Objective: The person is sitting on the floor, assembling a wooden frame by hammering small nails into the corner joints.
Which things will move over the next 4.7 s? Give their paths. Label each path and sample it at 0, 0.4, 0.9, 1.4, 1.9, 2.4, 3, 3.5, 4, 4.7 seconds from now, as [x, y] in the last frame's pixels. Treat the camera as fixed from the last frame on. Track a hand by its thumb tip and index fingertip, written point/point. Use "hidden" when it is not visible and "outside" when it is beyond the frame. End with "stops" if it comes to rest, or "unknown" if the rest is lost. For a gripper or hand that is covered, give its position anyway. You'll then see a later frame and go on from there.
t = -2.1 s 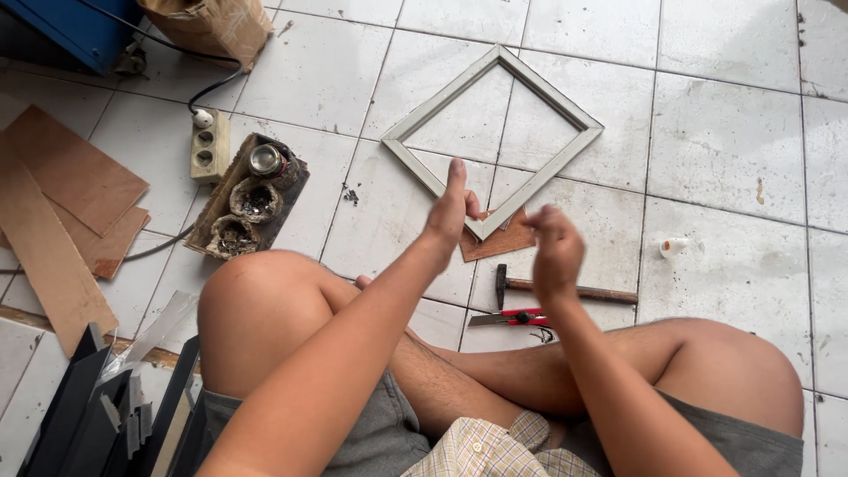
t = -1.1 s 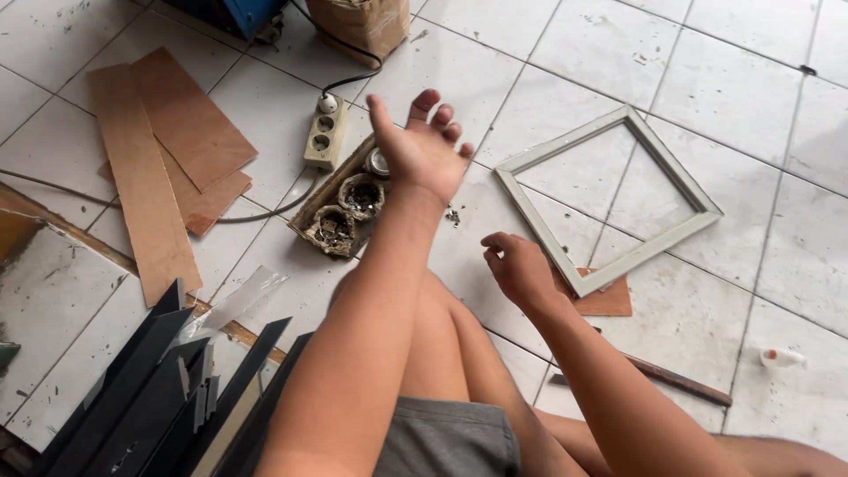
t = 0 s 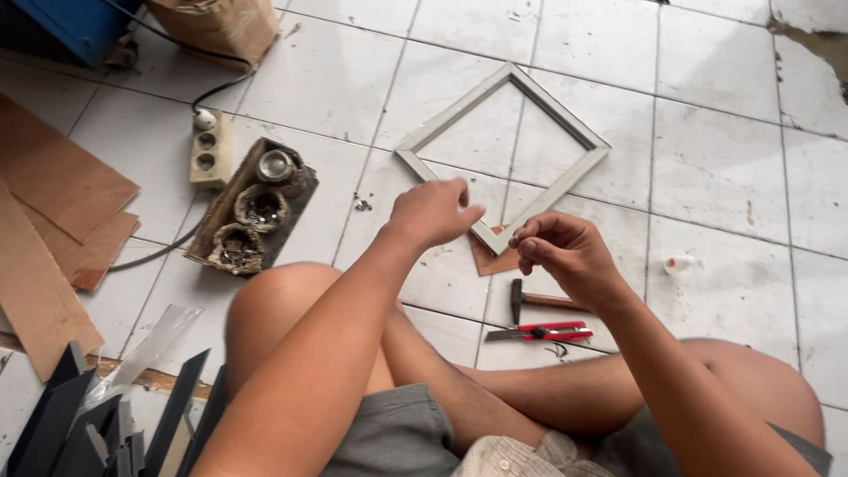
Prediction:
small hammer with wooden handle: [563, 302] [563, 302] [563, 302] [563, 302] [563, 302] [563, 302] [563, 302] [563, 302] [573, 304] [545, 278]
tiny metal nail: [513, 240] [541, 230] [506, 240] [505, 242] stops
left hand: [479, 210]/[461, 212] [497, 302]/[491, 277] [512, 324]/[504, 289] [512, 325]/[505, 291] [513, 326]/[506, 292] [508, 316]/[494, 293] [505, 314]/[491, 290] [507, 316]/[492, 293] [505, 310]/[492, 290] [503, 319]/[489, 296]
right hand: [522, 244]/[524, 237] [546, 233]/[545, 226] [516, 245]/[514, 240] [514, 248]/[513, 244] [516, 246]/[514, 236] [546, 319]/[549, 302] [509, 242]/[502, 234] [508, 245]/[505, 240] [547, 306]/[549, 293] [536, 268]/[526, 235]

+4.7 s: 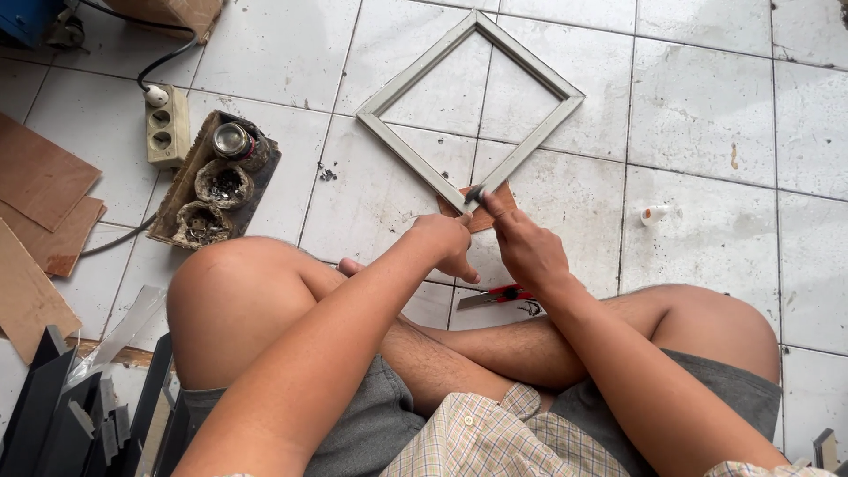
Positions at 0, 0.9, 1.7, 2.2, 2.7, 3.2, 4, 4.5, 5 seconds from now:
small hammer with wooden handle: [510, 232] [515, 222] [508, 238] [512, 237] [511, 239] [510, 235] [512, 238] [537, 257] [528, 258]
left hand: [473, 277]/[461, 256] [476, 279]/[460, 254] [478, 279]/[458, 254] [479, 279]/[460, 254] [479, 280]/[459, 254] [480, 278]/[459, 251] [478, 278]/[458, 246] [489, 198]/[480, 209] [385, 47]/[424, 115]
right hand: [501, 223]/[489, 190] [503, 217]/[496, 184] [497, 227]/[484, 198] [497, 227]/[485, 198] [498, 225]/[485, 200] [494, 223]/[482, 200] [497, 220]/[490, 199] [500, 243]/[504, 222] [365, 186]/[371, 193]

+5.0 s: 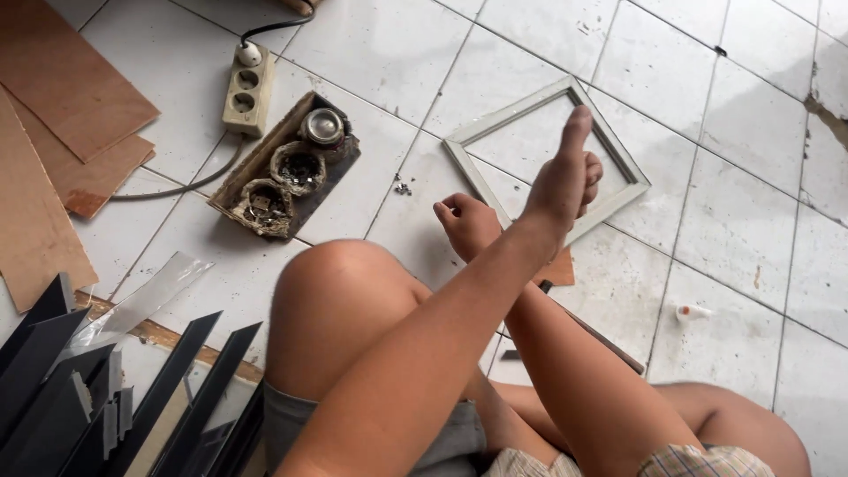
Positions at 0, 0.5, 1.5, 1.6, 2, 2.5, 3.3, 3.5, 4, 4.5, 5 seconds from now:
grey wooden picture frame: [546, 167] [546, 167] [546, 167] [546, 167] [546, 167] [559, 176] [574, 178] stops
tiny metal nail: hidden hidden [598, 262] [603, 259] [603, 262] [587, 265] [587, 272] [589, 265] [561, 264] [551, 270] [550, 270]
left hand: [586, 111]/[586, 182] [556, 100]/[566, 154] [593, 268]/[596, 259] [593, 269]/[597, 260] [608, 275]/[602, 262] [564, 263]/[537, 270] [529, 304]/[518, 277] [522, 314]/[524, 278] [508, 324]/[528, 282] stops
right hand: [443, 208]/[443, 216] [420, 199]/[421, 203] [601, 267]/[602, 254] [601, 269]/[603, 256] [598, 269]/[599, 262] [593, 275]/[598, 267] [592, 277]/[597, 262] [596, 268]/[600, 260] [571, 270]/[564, 258] [554, 279]/[564, 244] [561, 277]/[575, 245]

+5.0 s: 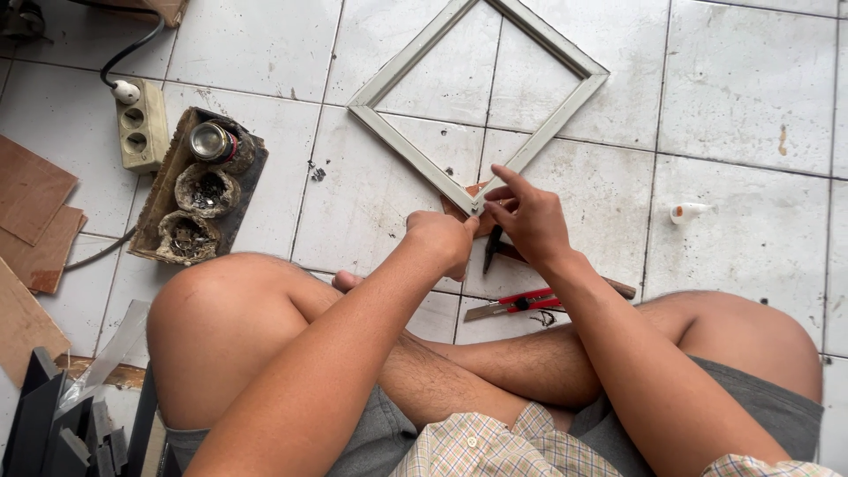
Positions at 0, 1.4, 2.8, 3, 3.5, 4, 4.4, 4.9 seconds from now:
grey wooden picture frame: [478, 94] [478, 94] [478, 94] [478, 94] [485, 93] [476, 104] outside outside
small hammer with wooden handle: [549, 264] [516, 243] [516, 241] [517, 241] [571, 247] [549, 261] stops
left hand: [458, 275]/[471, 223] [442, 255]/[464, 224] [450, 265]/[457, 235] [451, 265]/[459, 234] [485, 190]/[471, 195] [521, 164]/[508, 137] outside/[479, 0] [163, 70]/[162, 45]
right hand: [490, 209]/[491, 170] [491, 222]/[478, 196] [491, 228]/[482, 209] [494, 225]/[486, 208] [555, 257]/[541, 239] [538, 254]/[533, 238] [534, 242]/[533, 235] [534, 247]/[531, 246]

